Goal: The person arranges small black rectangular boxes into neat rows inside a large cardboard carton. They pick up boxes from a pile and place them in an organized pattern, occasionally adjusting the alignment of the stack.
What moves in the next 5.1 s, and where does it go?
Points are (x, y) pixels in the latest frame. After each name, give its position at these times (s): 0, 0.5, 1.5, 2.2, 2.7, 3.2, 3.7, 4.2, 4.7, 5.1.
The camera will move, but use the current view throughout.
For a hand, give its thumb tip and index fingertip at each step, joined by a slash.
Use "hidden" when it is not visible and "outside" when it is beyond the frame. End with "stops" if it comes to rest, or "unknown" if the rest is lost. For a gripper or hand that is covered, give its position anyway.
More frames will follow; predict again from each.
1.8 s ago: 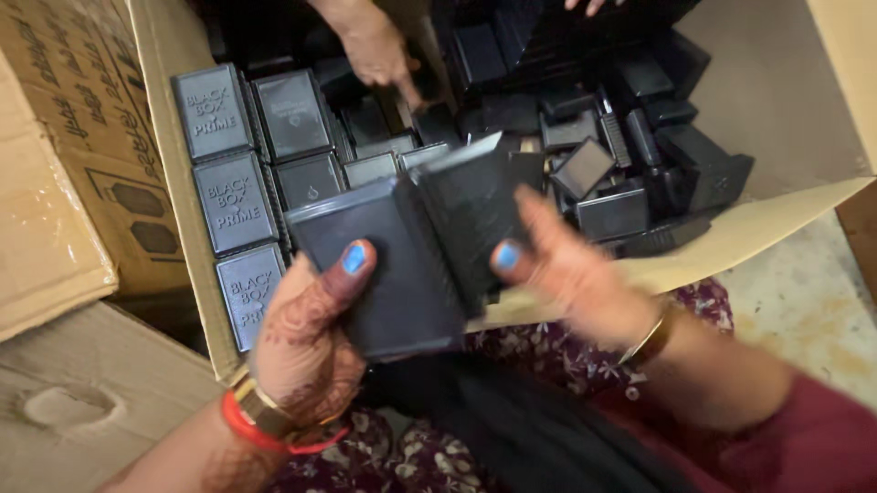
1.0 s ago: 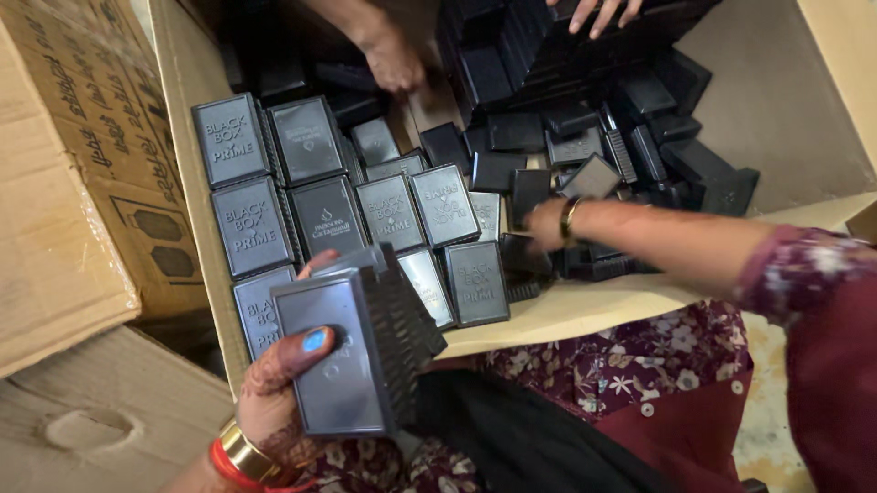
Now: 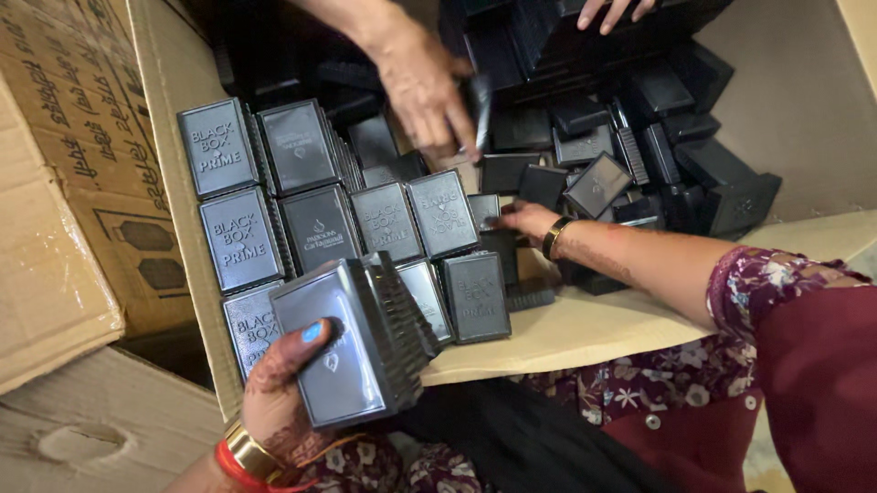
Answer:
stack of black boxes: (349, 340) (321, 348) (308, 356) (306, 351) (352, 323) (317, 295) stops
small black box: (543, 186) (500, 215) (518, 263) (497, 245) (498, 266) hidden hidden hidden hidden hidden
small black box: hidden hidden hidden hidden hidden (546, 262) (516, 284) stops
small black box: hidden hidden hidden hidden hidden (538, 198) (538, 198) (525, 175) (520, 223) (502, 218)
left hand: (316, 332)/(353, 317) (296, 333)/(316, 287) (283, 344)/(303, 277) (271, 324)/(291, 268) (329, 307)/(336, 237) (492, 349)/(483, 242) (450, 298)/(451, 211) (454, 308)/(453, 224) stops
right hand: (490, 221)/(495, 211) (496, 190)/(491, 166) (511, 242)/(509, 230) (495, 248)/(475, 206) (492, 207)/(497, 179) (554, 279)/(545, 227) (523, 234)/(528, 212) (533, 161)/(534, 135) (523, 235)/(515, 205) (518, 238)/(505, 210)

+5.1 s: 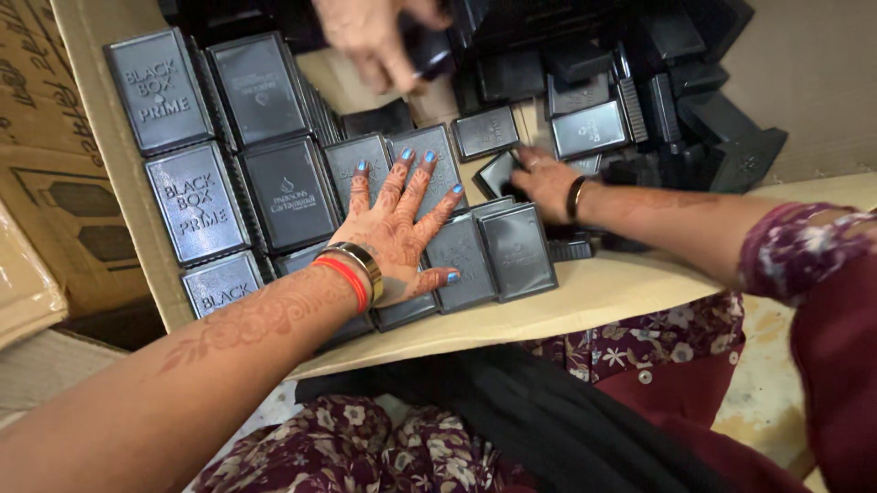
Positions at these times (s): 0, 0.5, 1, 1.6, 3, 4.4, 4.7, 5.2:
small black box: (589, 130) (538, 118) (551, 136) (517, 139) hidden hidden hidden hidden
left hand: (455, 276)/(456, 188) (457, 273)/(457, 186) (487, 322)/(510, 245) (520, 301)/(537, 232) (447, 326)/(469, 257) (497, 314)/(516, 243) (491, 311)/(507, 240) (505, 298)/(509, 232)
right hand: (517, 197)/(504, 167) (538, 140)/(559, 74) (539, 277)/(526, 188) (523, 153)/(497, 120) (506, 128)/(509, 121) (556, 222)/(524, 178) (535, 243)/(526, 226) (491, 219)/(462, 202)

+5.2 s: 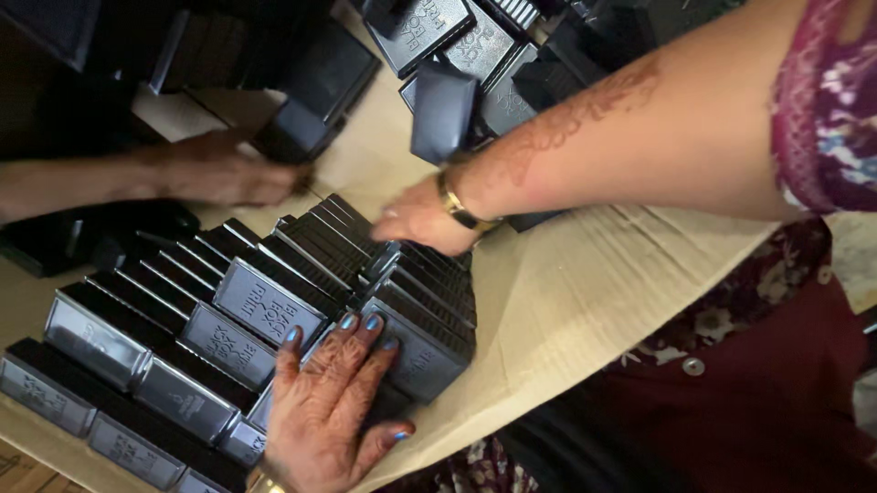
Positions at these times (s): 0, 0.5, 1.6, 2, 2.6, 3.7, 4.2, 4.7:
small black box: (443, 112) (443, 112) (363, 161) (363, 163) (374, 164) (325, 169) hidden hidden
left hand: (409, 427)/(383, 344) (394, 341)/(385, 276) (381, 206)/(385, 217) (399, 206)/(413, 205) (421, 210)/(425, 206) (293, 447)/(209, 408) (292, 454)/(196, 414) (322, 423)/(255, 361)
right hand: (418, 250)/(386, 241) (419, 227)/(376, 214) (379, 175)/(366, 145) (393, 173)/(379, 144) (410, 169)/(381, 119) (327, 246)/(217, 161) (298, 449)/(253, 415) (420, 156)/(405, 141)

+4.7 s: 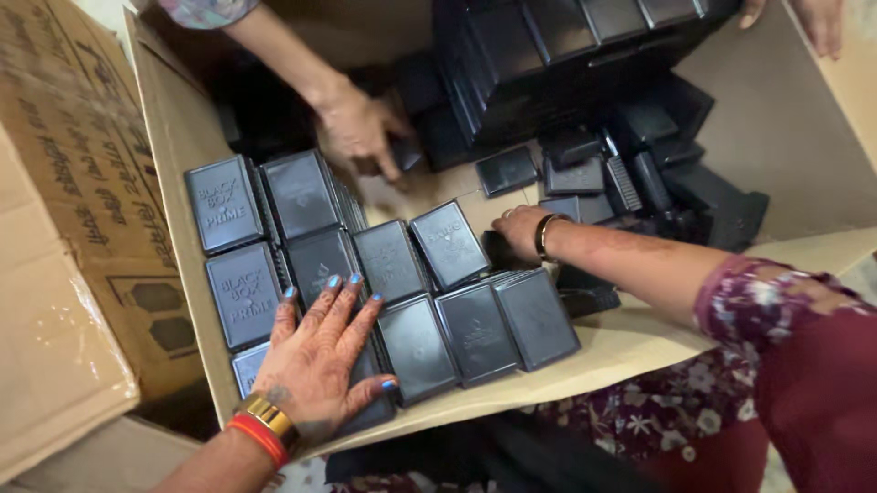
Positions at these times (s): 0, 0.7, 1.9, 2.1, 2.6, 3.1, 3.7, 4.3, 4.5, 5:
small black box: (502, 249) (352, 225) (316, 273) stops
small black box: hidden hidden (463, 163) (376, 245) (384, 250) stops
small black box: hidden hidden hidden hidden hidden (558, 299) (527, 319) hidden hidden hidden
small black box: hidden hidden hidden hidden hidden hidden (602, 258) (534, 313) stops
small black box: hidden hidden hidden hidden hidden hidden (560, 301) (563, 293) (551, 303) (466, 236)
left hand: (394, 378)/(379, 288) (410, 372)/(377, 278) (410, 365)/(362, 271) (407, 368)/(357, 274) (434, 345)/(412, 248) (420, 375)/(424, 292) (419, 379)/(421, 287) (484, 423)/(506, 351) (487, 422)/(507, 353) (492, 414)/(510, 350)
right hand: (514, 247)/(506, 233) (391, 215)/(393, 171) (482, 192)/(461, 137) (395, 300)/(378, 239) (461, 260)/(452, 234) (558, 316)/(536, 299) (555, 240)/(558, 249) (559, 287)/(557, 275) (559, 317)/(543, 282) (469, 257)/(475, 244)

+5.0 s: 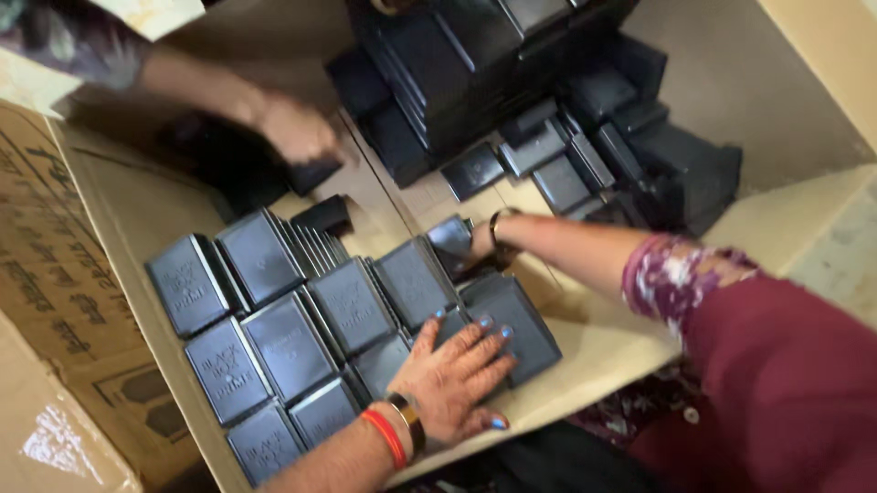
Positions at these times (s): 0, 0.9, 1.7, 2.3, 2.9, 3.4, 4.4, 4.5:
small black box: (471, 171) (459, 174) (421, 206) stops
small black box: hidden hidden hidden (538, 135) (538, 135) (538, 135) (529, 150) (509, 152)
left hand: (501, 426)/(509, 358) (507, 422)/(511, 353) (506, 418)/(512, 352) (508, 412)/(513, 348) (514, 417)/(516, 349) stops
right hand: (461, 260)/(467, 245) (473, 201)/(475, 157) (529, 137)/(522, 125) (425, 191)/(408, 175) (428, 191)/(423, 171) (517, 185)/(508, 163) (527, 164)/(515, 131) (501, 148)/(504, 117)

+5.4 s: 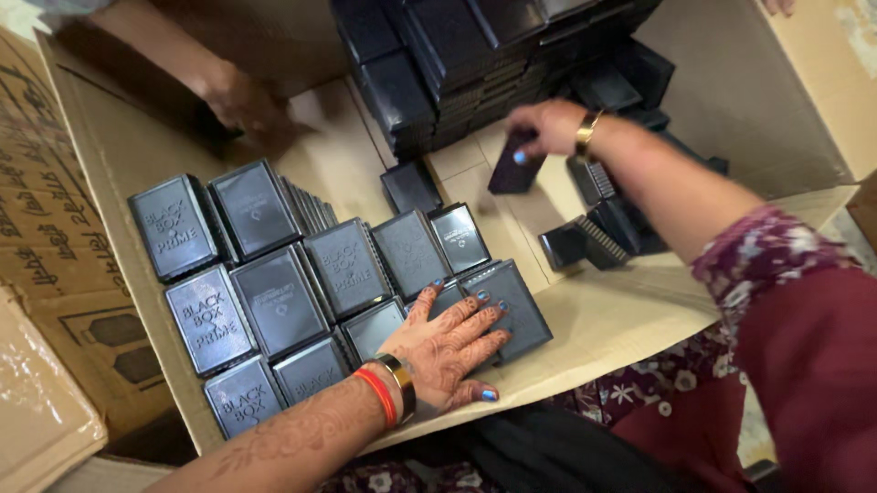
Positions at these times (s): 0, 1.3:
small black box: (517, 162) (539, 178)
left hand: (490, 396)/(500, 332) (502, 382)/(518, 310)
right hand: (519, 159)/(509, 130) (549, 180)/(534, 136)

